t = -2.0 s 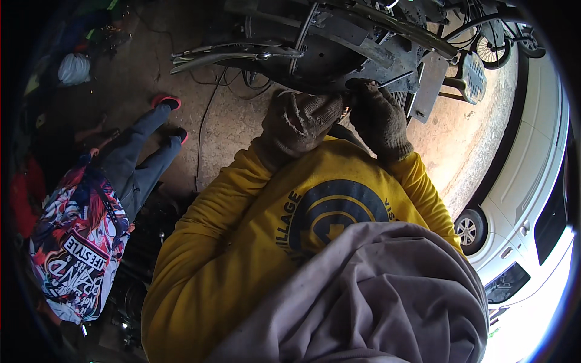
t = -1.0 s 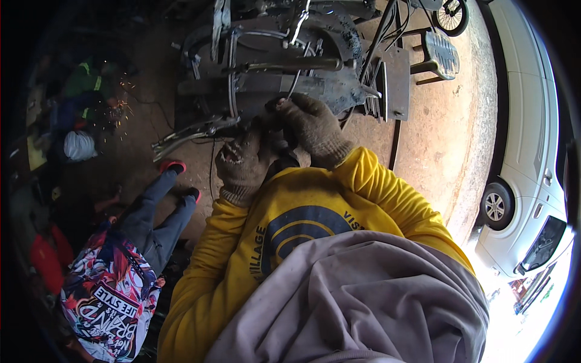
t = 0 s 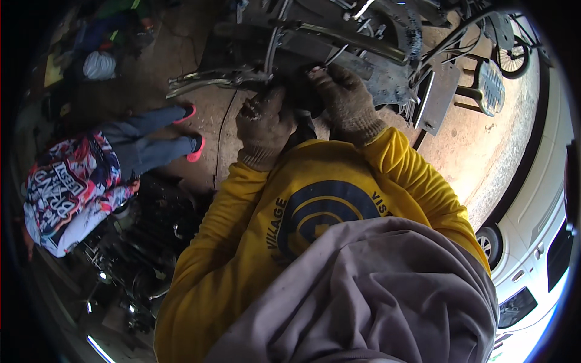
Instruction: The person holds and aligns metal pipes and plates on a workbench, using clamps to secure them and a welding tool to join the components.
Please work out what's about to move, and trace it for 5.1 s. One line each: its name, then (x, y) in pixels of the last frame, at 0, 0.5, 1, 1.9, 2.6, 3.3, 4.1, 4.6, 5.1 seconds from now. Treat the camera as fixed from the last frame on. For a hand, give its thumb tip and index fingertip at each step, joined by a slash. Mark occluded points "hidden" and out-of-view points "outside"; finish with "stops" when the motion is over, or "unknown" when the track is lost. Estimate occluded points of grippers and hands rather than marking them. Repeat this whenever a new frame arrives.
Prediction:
thin curved metal rod: (339, 54) (319, 55) (321, 56) (312, 69) hidden hidden hidden (309, 53) (308, 54)
left hand: (286, 103)/(281, 88) (246, 116)/(242, 109) (264, 103)/(259, 90) (260, 103)/(259, 89) (250, 110)/(250, 93) (249, 106)/(250, 93) (251, 110)/(251, 94) (244, 110)/(245, 98) (250, 112)/(245, 96)
right hand: (310, 72)/(306, 76) (287, 82)/(280, 79) (291, 80)/(283, 76) (282, 90)/(281, 81) (292, 76)/(289, 69) (297, 79)/(295, 71) (290, 81)/(288, 72) (271, 85)/(270, 80) (269, 95)/(268, 86)

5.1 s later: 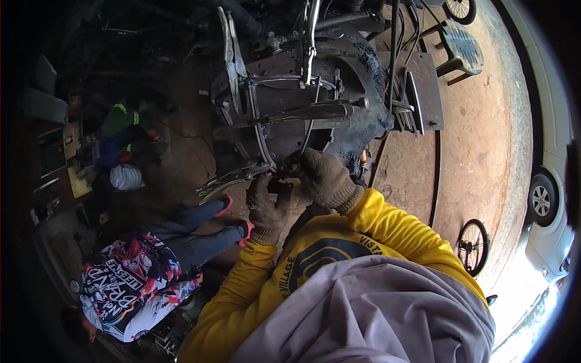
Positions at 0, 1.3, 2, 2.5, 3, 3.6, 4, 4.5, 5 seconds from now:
thin curved metal rod: (312, 118) (311, 112) (309, 118) (311, 112) (302, 102) (300, 108) (299, 128) (298, 153) (303, 150)
left hand: (285, 188)/(275, 175) (307, 142)/(300, 125) (271, 145)/(269, 132) (307, 146)/(302, 133) (301, 143)/(303, 122) (296, 143)/(311, 122) (302, 136)/(313, 121) (296, 132)/(314, 114) (303, 132)/(319, 118)
right hand: (296, 168)/(292, 161) (292, 170)/(290, 149) (287, 161)/(286, 152) (290, 165)/(291, 151) (284, 173)/(286, 156) (280, 171)/(282, 155) (294, 158)/(292, 141) (298, 171)/(300, 155) (295, 162)/(295, 153)

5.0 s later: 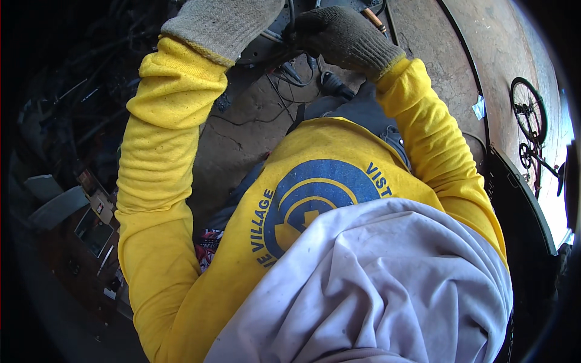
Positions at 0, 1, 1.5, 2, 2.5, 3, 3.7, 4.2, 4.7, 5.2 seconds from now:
thin curved metal rod: (291, 11) (287, 23) (287, 21) (288, 20) (282, 26) (291, 20) stops
left hand: outside (281, 4)/outside (282, 1)/outside (287, 1)/outside outside outside outside stops
right hand: (295, 38)/(290, 32) (351, 40)/(342, 29) (297, 35)/(292, 29) (300, 40)/(293, 34) (348, 15)/(330, 13) (298, 41)/(297, 35) (294, 42)/(289, 34) (405, 45)/(386, 31) (297, 47)/(294, 26) (288, 44)/(288, 37)

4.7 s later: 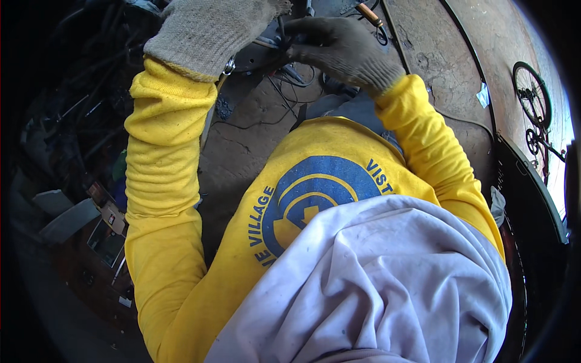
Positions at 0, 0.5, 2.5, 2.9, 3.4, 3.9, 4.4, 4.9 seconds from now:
thin curved metal rod: (281, 25) (282, 25) (281, 28) outside outside outside outside outside
small white chalk stick: hidden hidden (399, 57) outside outside outside outside outside
left hand: (273, 5)/outside (276, 6)/outside (273, 6)/outside (271, 11)/outside (269, 27)/outside (280, 25)/outside (286, 33)/outside (290, 31)/outside
right hand: (293, 49)/(289, 28) (285, 47)/(284, 39) (396, 62)/(389, 55) outside outside outside outside outside

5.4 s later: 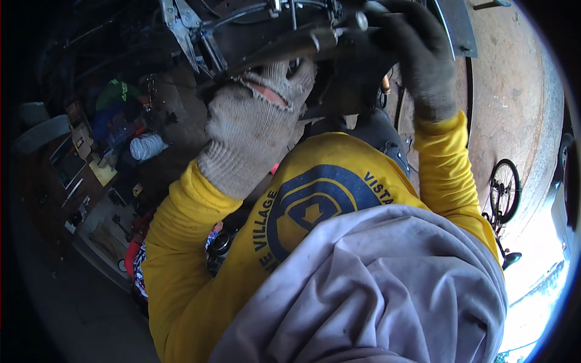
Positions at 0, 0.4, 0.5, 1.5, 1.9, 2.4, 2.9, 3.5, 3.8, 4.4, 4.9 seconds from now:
thin curved metal rod: (294, 18) hidden hidden hidden hidden hidden (290, 121) (293, 115) (296, 101) (298, 101) (292, 117)
small white chalk stick: (375, 7) (416, 87) (409, 94) hidden hidden hidden (374, 111) hidden hidden hidden (357, 114)
left hand: (295, 112)/(303, 67) (293, 97)/(312, 60) (290, 99)/(308, 61) (296, 77)/(318, 44) (300, 84)/(325, 53) (305, 99)/(337, 64) (295, 94)/(325, 71) (296, 88)/(316, 58) (300, 93)/(319, 66) (298, 94)/(314, 68) (294, 90)/(311, 64)
right hand: (388, 13)/(378, 2) (414, 99)/(401, 84) (408, 107)/(392, 92) (292, 115)/(304, 97) (291, 107)/(299, 97) (291, 108)/(299, 96) (381, 119)/(372, 102) (317, 120)/(310, 102) (294, 104)/(300, 89) (298, 108)/(298, 96) (353, 116)/(344, 101)

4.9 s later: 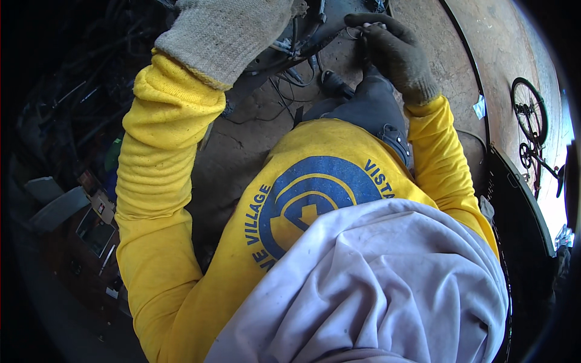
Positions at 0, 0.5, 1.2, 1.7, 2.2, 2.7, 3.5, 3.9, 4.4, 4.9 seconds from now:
thin curved metal rod: (295, 30) (296, 28) (296, 28) (295, 30) (297, 29) (297, 32) outside outside stops
small white chalk stick: (367, 26) hidden hidden (406, 54) (405, 54) (399, 16) outside outside outside hidden
left hand: outside outside (285, 2)/outside (289, 2)/outside outside outside (284, 23)/outside (277, 23)/outside (284, 12)/outside (286, 9)/outside
right hand: (363, 28)/(347, 21) (301, 50)/(295, 34) (300, 54)/(298, 42) (411, 48)/(402, 37) (415, 42)/(397, 35) (395, 40)/(387, 32) outside outside outside outside

